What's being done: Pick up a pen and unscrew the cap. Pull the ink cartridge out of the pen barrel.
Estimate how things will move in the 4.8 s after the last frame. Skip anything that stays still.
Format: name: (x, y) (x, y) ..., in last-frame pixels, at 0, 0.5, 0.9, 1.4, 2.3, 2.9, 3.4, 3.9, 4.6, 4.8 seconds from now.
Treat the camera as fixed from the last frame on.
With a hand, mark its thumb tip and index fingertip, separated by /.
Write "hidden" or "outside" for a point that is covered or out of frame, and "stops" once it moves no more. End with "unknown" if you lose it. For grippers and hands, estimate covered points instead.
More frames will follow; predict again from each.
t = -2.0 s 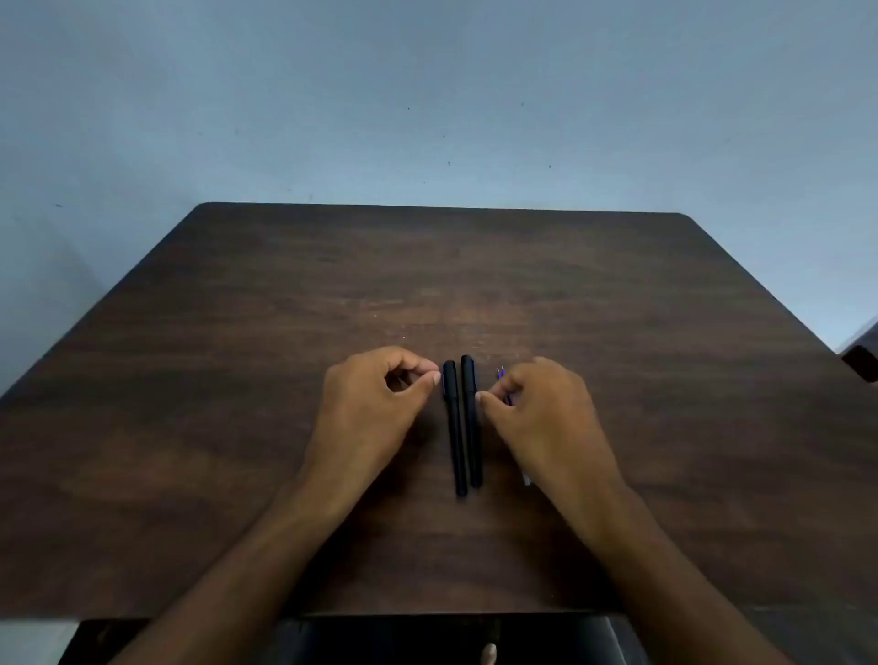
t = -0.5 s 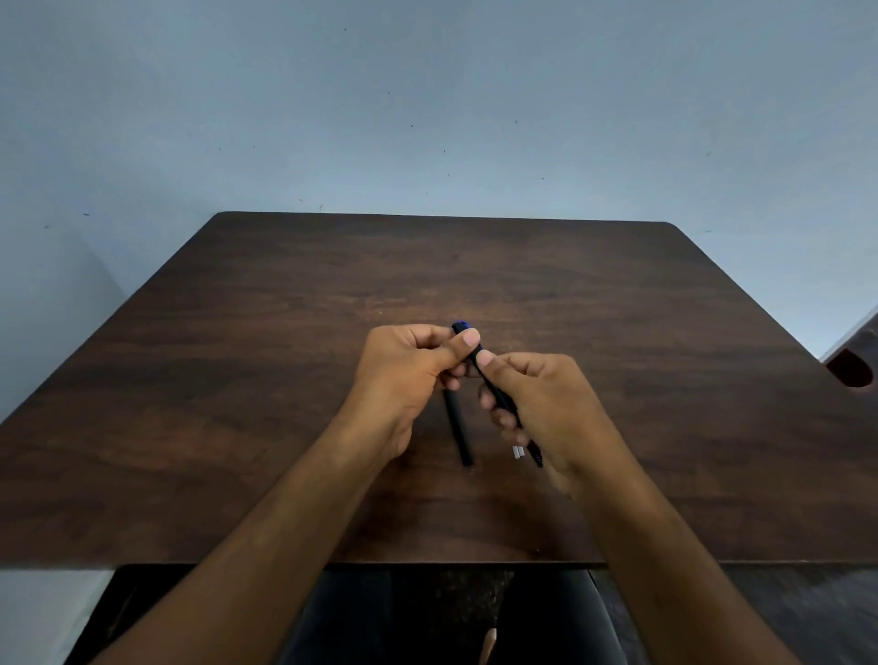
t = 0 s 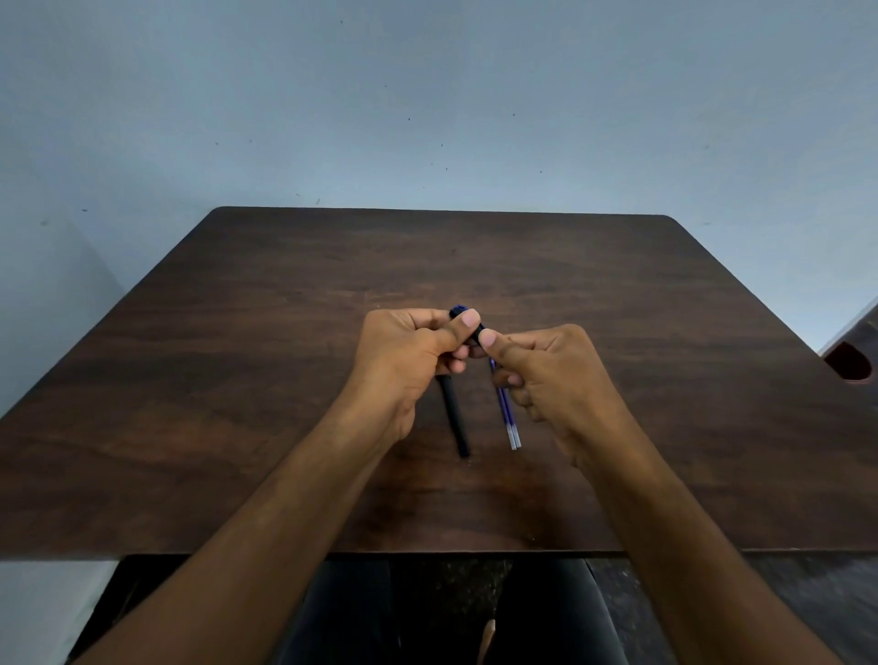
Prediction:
black pen barrel: (504, 392) (501, 381) (520, 396) (544, 414) (585, 410) (602, 431) (553, 424) (545, 420) (538, 413) (538, 411)
black pen cap with blue clip: (466, 321) (459, 327) (457, 323) (447, 331) (525, 350) (542, 373) (551, 360) stops
black pen grip with blue tip: hidden hidden hidden (499, 353) (566, 334) (581, 363) (532, 346) (515, 343) (504, 334) (503, 336)
left hand: (474, 317)/(473, 326) (467, 321)/(464, 331) (458, 315)/(458, 325) (440, 322)/(454, 314) (531, 342)/(520, 347) (562, 358)/(537, 354) (522, 340)/(532, 345) (521, 331)/(512, 346) (522, 325)/(508, 332) (501, 329)/(518, 324)
right hand: (487, 328)/(473, 350) (477, 330)/(464, 362) (467, 348)/(471, 388) (500, 374)/(495, 391) (562, 358)/(562, 353) (574, 389)/(580, 385) (530, 379)/(527, 376) (516, 371)/(514, 374) (508, 369)/(509, 365) (508, 368)/(509, 366)

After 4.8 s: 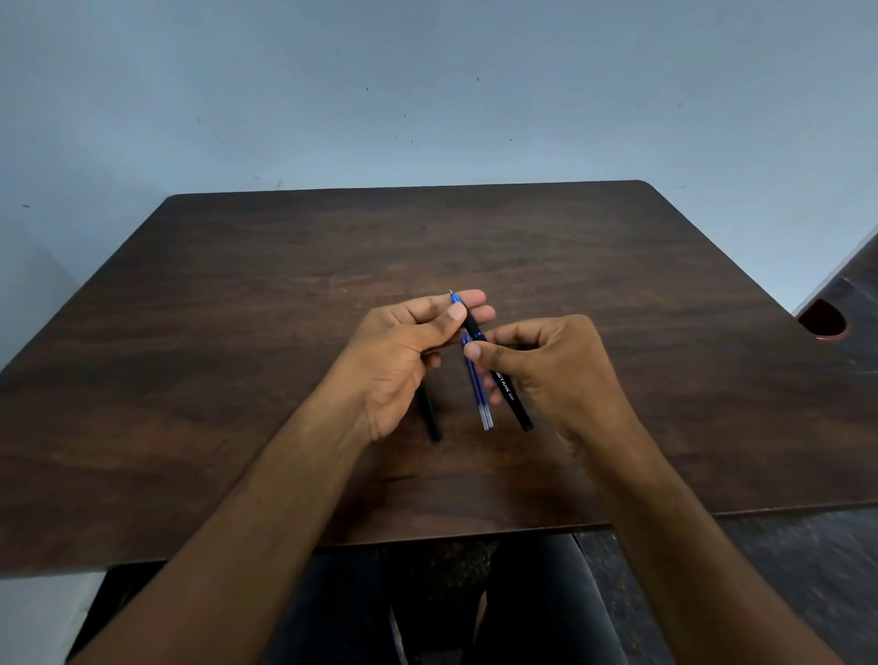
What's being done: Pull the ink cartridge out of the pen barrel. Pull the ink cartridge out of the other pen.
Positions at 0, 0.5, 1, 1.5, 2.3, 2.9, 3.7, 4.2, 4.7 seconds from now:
black pen barrel: (508, 389) (502, 390) (499, 389) (496, 391) (513, 378) (592, 368) (573, 382) (504, 380) (470, 372)
black pen grip with blue tip: (465, 314) (457, 316) (456, 314) (446, 314) (428, 286) (511, 370) (518, 381) stops
blue ink cartridge: hidden hidden hidden hidden (461, 323) (551, 295) (531, 311) (500, 300) (489, 290)
left hand: (464, 307)/(483, 301) (459, 316)/(479, 309) (452, 309)/(474, 298) (475, 305)/(454, 319) (437, 282)/(433, 298) (533, 366)/(495, 359) (508, 335)/(482, 345) (504, 347)/(481, 351) (487, 354)/(464, 326)
right hand: (474, 347)/(476, 345) (466, 350)/(471, 346) (460, 347)/(466, 342) (455, 350)/(463, 343) (482, 344)/(476, 343) (551, 308)/(551, 314) (534, 327)/(533, 330) (495, 318)/(496, 320) (489, 301)/(478, 313)

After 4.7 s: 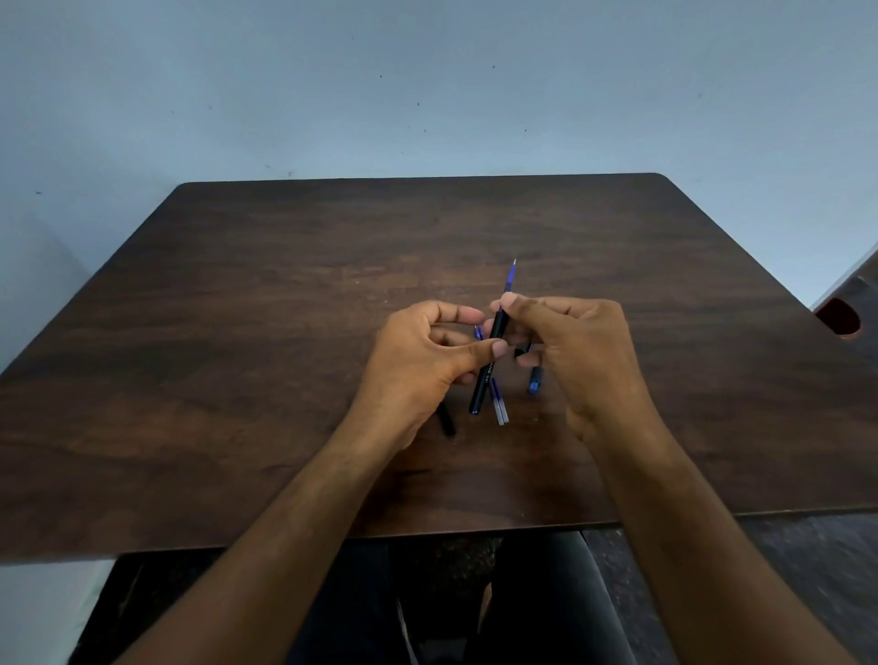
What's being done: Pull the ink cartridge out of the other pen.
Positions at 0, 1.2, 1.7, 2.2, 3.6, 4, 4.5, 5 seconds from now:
black pen barrel: (487, 365) (479, 370) (407, 367) (310, 373) (397, 379) (453, 370) (444, 371) (441, 371)
blue ink cartridge: (509, 282) (536, 277) (469, 306) (356, 382) (362, 433) hidden hidden hidden
blue ink cartridge: (497, 385) (497, 385) (497, 385) (497, 385) (497, 385) (497, 385) (497, 385) (487, 369)
left hand: (504, 347)/(481, 318) (498, 357)/(485, 339) (418, 344)/(406, 333) (319, 346)/(306, 338) (409, 354)/(399, 345) (465, 349)/(457, 338) (455, 348)/(444, 335) (452, 349)/(441, 335)
right hand: (508, 293)/(496, 306) (545, 257)/(538, 274) (478, 272)/(480, 291) (353, 355)/(365, 368) (443, 331)/(468, 335) (489, 355)/(519, 353) (479, 362)/(514, 354) (477, 358)/(508, 345)

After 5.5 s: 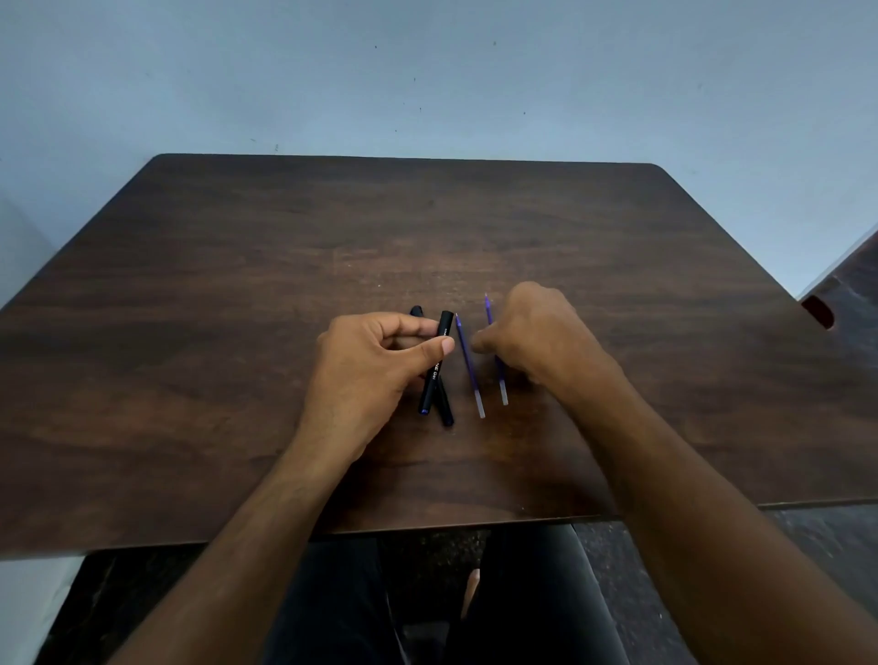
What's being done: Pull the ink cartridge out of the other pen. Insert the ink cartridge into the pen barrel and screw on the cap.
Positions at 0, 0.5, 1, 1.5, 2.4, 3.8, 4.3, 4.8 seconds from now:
black pen barrel: (435, 363) (447, 350) (451, 336) (444, 329) (433, 327) (431, 332) (419, 334) (420, 335)
black pen grip with blue tip: (535, 369) (535, 369) (535, 369) (535, 369) (535, 369) (535, 369) (539, 328) (531, 309)
blue ink cartridge: (497, 348) (521, 287) (521, 271) (522, 265) (477, 299) (484, 313) stops
left hand: (447, 340)/(436, 323) (456, 348)/(453, 331) (454, 344)/(454, 322) (450, 335)/(448, 310) (440, 333)/(445, 306) (440, 338)/(443, 310) (437, 339)/(438, 312) (436, 341)/(437, 313)
right hand: (470, 342)/(503, 340) (515, 278)/(520, 292) (513, 274)/(517, 286) (518, 267)/(519, 279) (470, 311)/(472, 318) (542, 329)/(571, 353) (534, 321)/(535, 345) (538, 309)/(522, 313)

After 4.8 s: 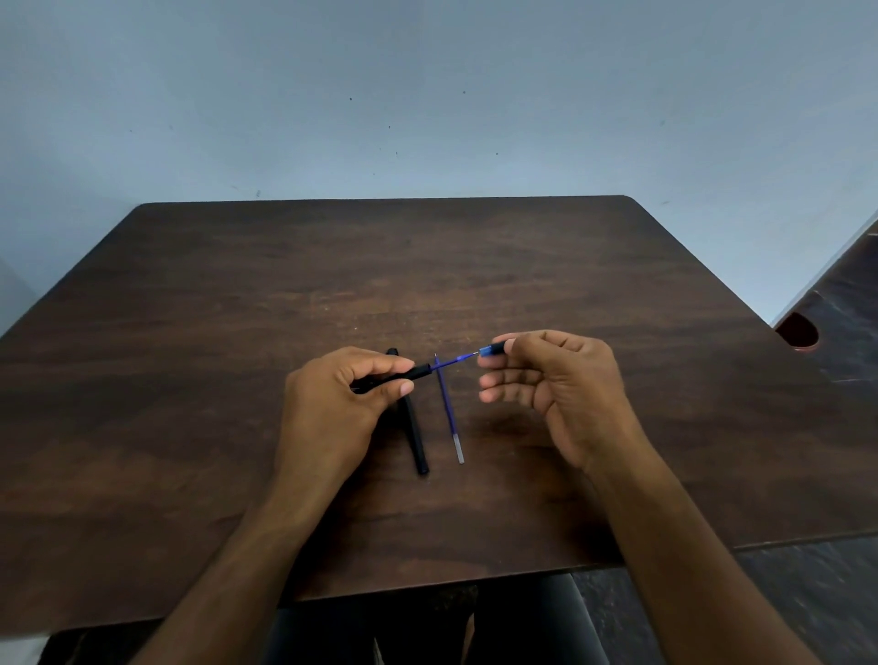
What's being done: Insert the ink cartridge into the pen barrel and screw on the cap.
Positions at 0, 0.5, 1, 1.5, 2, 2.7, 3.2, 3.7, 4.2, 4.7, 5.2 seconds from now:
black pen grip with blue tip: (501, 348) (475, 357) (459, 364) (451, 368) (455, 363) (453, 363) (454, 362) (450, 362) (450, 367) (449, 369) (453, 357)
right hand: (509, 347)/(493, 352) (484, 357)/(473, 361) (463, 368)/(450, 365) (455, 351)/(452, 381) (468, 358)/(466, 353) (466, 358)/(465, 356) (463, 363)/(464, 350) (457, 346)/(464, 360) (458, 356)/(463, 371) (457, 349)/(478, 383) (536, 317)/(545, 344)

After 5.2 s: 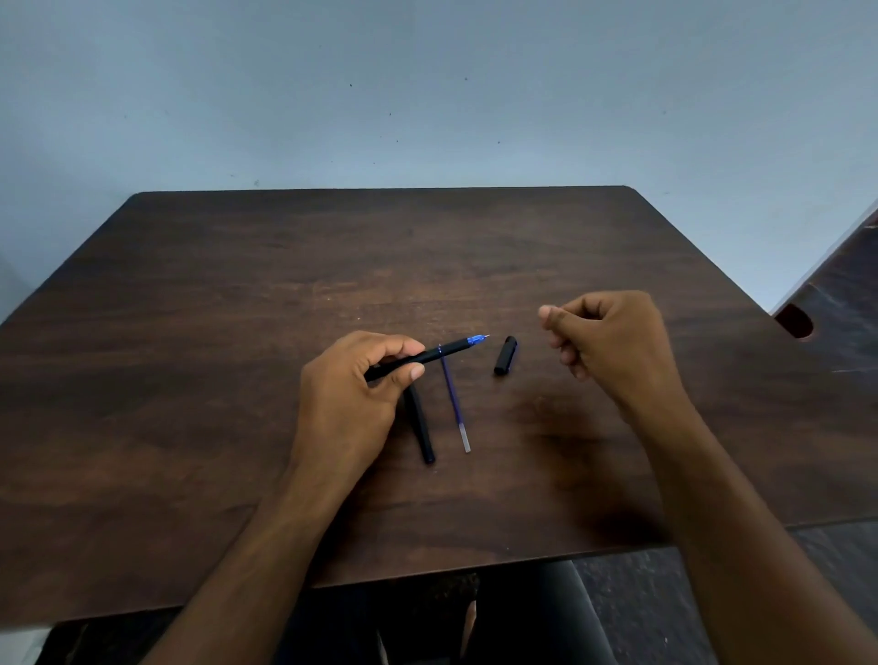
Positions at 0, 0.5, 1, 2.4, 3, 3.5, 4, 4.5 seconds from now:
black pen barrel: (401, 366) (405, 369) (404, 368) (402, 367) (399, 363) (393, 362) (402, 362) (436, 394)
black pen cap with blue clip: (505, 355) (507, 356) (519, 335) (470, 345) (460, 347) (458, 338) (473, 316) (472, 304)
left hand: (415, 368)/(417, 342) (419, 376)/(421, 346) (416, 375)/(420, 347) (417, 372)/(419, 344) (408, 367)/(410, 341) (414, 365)/(411, 337) (428, 357)/(420, 329) (413, 339)/(417, 331)
right hand: (542, 305)/(551, 332) (481, 343)/(507, 352) (523, 332)/(523, 329) (495, 339)/(493, 337) (488, 336)/(485, 338) (488, 329)/(484, 328) (442, 337)/(447, 338) (463, 332)/(453, 330)

